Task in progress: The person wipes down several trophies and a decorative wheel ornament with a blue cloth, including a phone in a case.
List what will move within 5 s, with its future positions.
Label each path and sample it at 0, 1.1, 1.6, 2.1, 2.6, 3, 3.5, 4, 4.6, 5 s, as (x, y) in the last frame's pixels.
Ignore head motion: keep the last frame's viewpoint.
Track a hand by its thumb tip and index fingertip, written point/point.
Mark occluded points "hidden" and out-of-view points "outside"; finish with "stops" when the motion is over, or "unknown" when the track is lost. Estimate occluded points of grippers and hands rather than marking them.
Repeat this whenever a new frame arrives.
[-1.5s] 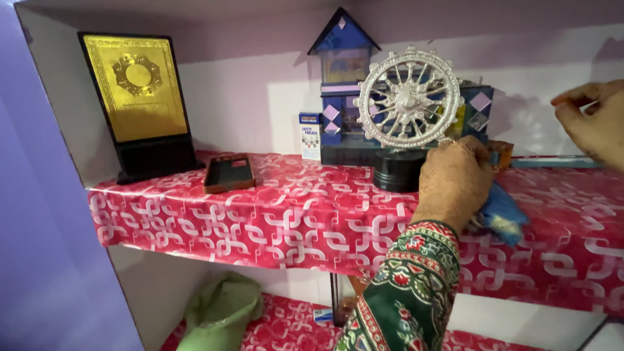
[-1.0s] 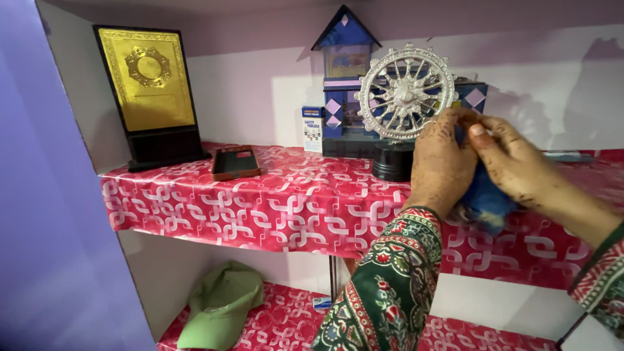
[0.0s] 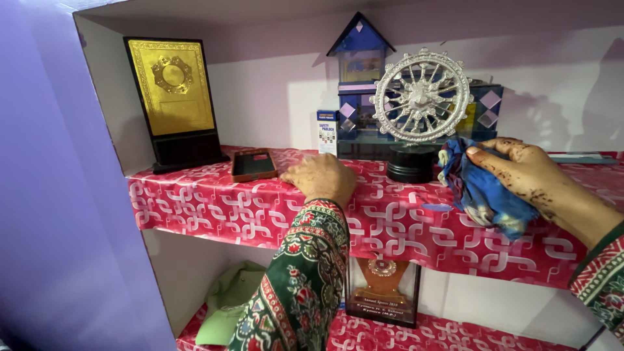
blue patterned cloth: (483, 193) (480, 193) (482, 155) (302, 173) (310, 163) (314, 158) (307, 165) (337, 148) (277, 156) (303, 121)
brown phone case: (253, 166) (253, 168) (296, 134) (342, 142) (298, 178) (300, 178) (297, 175) (311, 183) (295, 224) (302, 195)
left hand: (343, 169)/(317, 160) (300, 172)/(274, 158) (259, 127)/(276, 134) (282, 152)/(315, 150) (281, 150)/(313, 146) (282, 158)/(315, 147) (287, 148)/(313, 140) (288, 165)/(320, 165) (271, 156)/(314, 164) (280, 159)/(299, 154)
right hand: (470, 152)/(469, 158) (450, 175)/(462, 166) (468, 139)/(496, 126) (282, 181)/(291, 139) (291, 148)/(303, 126) (300, 125)/(316, 103) (295, 131)/(309, 115) (320, 113)/(338, 113) (267, 165)/(273, 142) (293, 130)/(300, 106)

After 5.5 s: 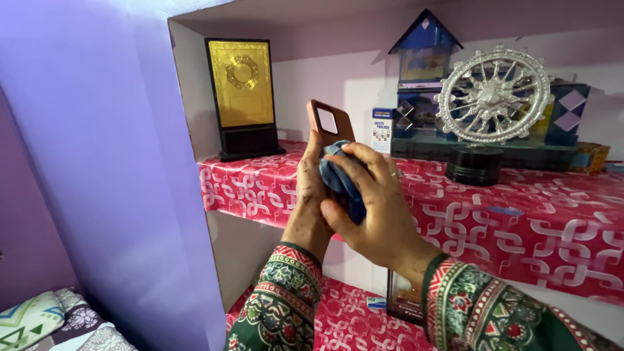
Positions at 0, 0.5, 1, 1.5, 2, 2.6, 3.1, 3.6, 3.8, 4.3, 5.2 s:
blue patterned cloth: (339, 180) (352, 167) (405, 186) (349, 143) (386, 173) (386, 218) (394, 213) (386, 224) (373, 208) (376, 210) (379, 235)
brown phone case: (331, 137) (310, 125) (334, 157) (343, 151) (353, 165) (341, 156) (338, 159) (344, 159) (343, 158) (347, 159) (345, 153)
left hand: (308, 128)/(350, 140) (312, 122)/(348, 123) (326, 143)/(335, 135) (301, 121)/(329, 117) (309, 119)/(351, 125) (298, 126)/(340, 126) (297, 124)/(339, 130) (304, 128)/(345, 125) (307, 125)/(327, 115) (310, 127)/(351, 129) (307, 130)/(351, 129)
right hand: (327, 203)/(334, 159) (347, 194)/(346, 169) (384, 147)/(383, 148) (351, 154)/(352, 134) (359, 134)/(358, 129) (358, 198)/(353, 181) (366, 190)/(360, 176) (365, 198)/(357, 188) (356, 172)/(348, 152) (361, 214)/(354, 181) (358, 196)/(356, 181)

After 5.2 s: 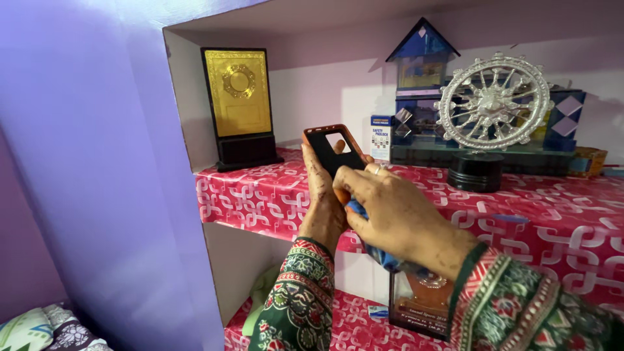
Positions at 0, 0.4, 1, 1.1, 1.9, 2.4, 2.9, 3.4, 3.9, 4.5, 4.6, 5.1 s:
blue patterned cloth: (375, 249) (362, 201) (363, 158) (365, 163) (398, 239) (402, 259) (433, 253) (479, 205) (406, 235) (402, 205) (402, 196) (427, 207)
brown phone case: (338, 164) (340, 166) (365, 175) (368, 175) (356, 178) (361, 163) (380, 157) (369, 161) (374, 160) (394, 207) (392, 203) (392, 180)
left hand: (300, 142)/(344, 140) (308, 141)/(330, 125) (331, 131)/(358, 135) (333, 130)/(356, 141) (319, 143)/(355, 143) (325, 128)/(363, 137) (360, 129)/(374, 135) (356, 139)/(347, 140) (352, 157)/(363, 158) (378, 153)/(376, 147) (382, 154)/(379, 143) (363, 142)/(364, 141)
right hand: (353, 209)/(350, 193) (340, 160)/(344, 151) (352, 114)/(358, 106) (357, 117)/(362, 105) (374, 203)/(375, 189) (368, 212)/(370, 201) (393, 209)/(398, 180) (424, 158)/(454, 144) (374, 182)/(368, 156) (369, 133)/(370, 114) (377, 127)/(379, 109) (417, 145)/(409, 127)

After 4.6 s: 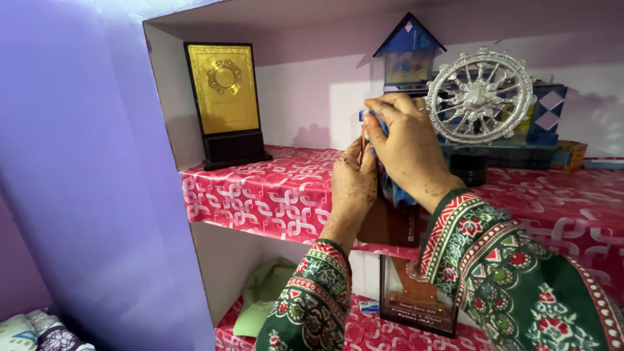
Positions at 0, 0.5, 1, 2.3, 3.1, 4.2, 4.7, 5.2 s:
blue patterned cloth: (392, 188) (416, 198) (469, 208) outside outside outside outside (558, 174)
brown phone case: (382, 195) (385, 173) (412, 134) outside outside outside stops
left hand: (372, 147)/(369, 136) (353, 135)/(354, 135) (371, 105)/(376, 104) outside outside outside (577, 200)/(556, 201) (489, 170)/(425, 133)
right hand: (366, 120)/(368, 102) (406, 137)/(397, 120) (430, 144)/(457, 139) outside outside outside outside (538, 180)/(563, 153)

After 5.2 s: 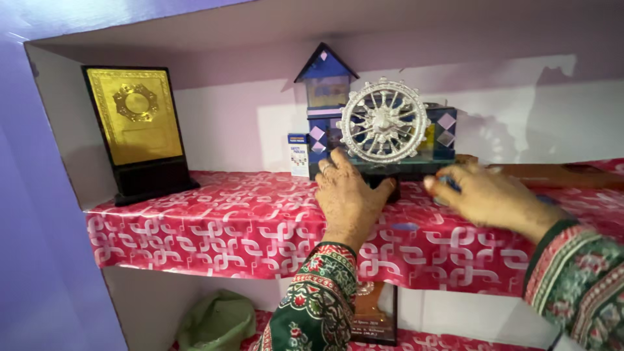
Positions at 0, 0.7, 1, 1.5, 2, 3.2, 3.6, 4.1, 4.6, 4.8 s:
blue patterned cloth: (449, 183) (459, 181) (420, 181) (400, 176) (402, 175) (470, 177) (375, 192) (457, 187) (438, 195) (497, 181)
silver wheel ornament on black base: (383, 130) (375, 130) (346, 131) (322, 129) stops
left hand: (393, 184)/(338, 153) (393, 194)/(351, 164) (364, 192)/(333, 169) (343, 189)/(309, 159) (344, 189)/(310, 163) (346, 184)/(309, 163) stops
right hand: (433, 190)/(451, 165) (454, 192)/(447, 174) (420, 192)/(411, 176) (400, 187)/(388, 173) (406, 187)/(389, 173) (457, 191)/(446, 178) (368, 201)/(352, 187) (461, 200)/(444, 186) (440, 210)/(419, 197) (494, 196)/(475, 179)

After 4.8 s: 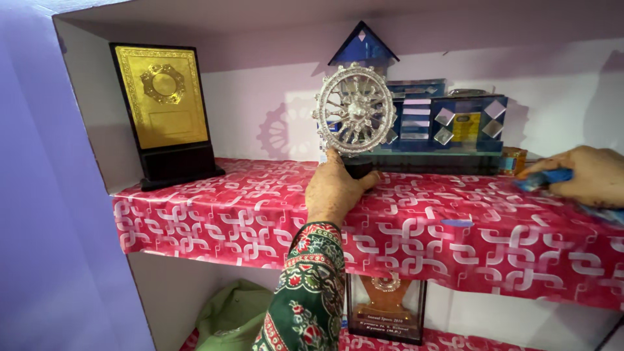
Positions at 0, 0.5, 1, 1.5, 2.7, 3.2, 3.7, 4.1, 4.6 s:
blue patterned cloth: (548, 179) (411, 173) (496, 172) (496, 169) (495, 183) (499, 182) (499, 184) (495, 185) (494, 182)
silver wheel ornament on black base: (354, 119) (352, 116) (336, 118) stops
left hand: (379, 177)/(338, 152) (377, 176)/(336, 151) (364, 172)/(318, 153) (359, 168)/(345, 159) (417, 171)/(429, 133) stops
right hand: (544, 197)/(521, 177) (412, 182)/(392, 167) (501, 183)/(482, 172) (487, 182)/(478, 168) (465, 151)/(457, 139) (464, 149)/(456, 137) (469, 151)/(464, 123) (466, 153)/(464, 123) (465, 151)/(460, 128)

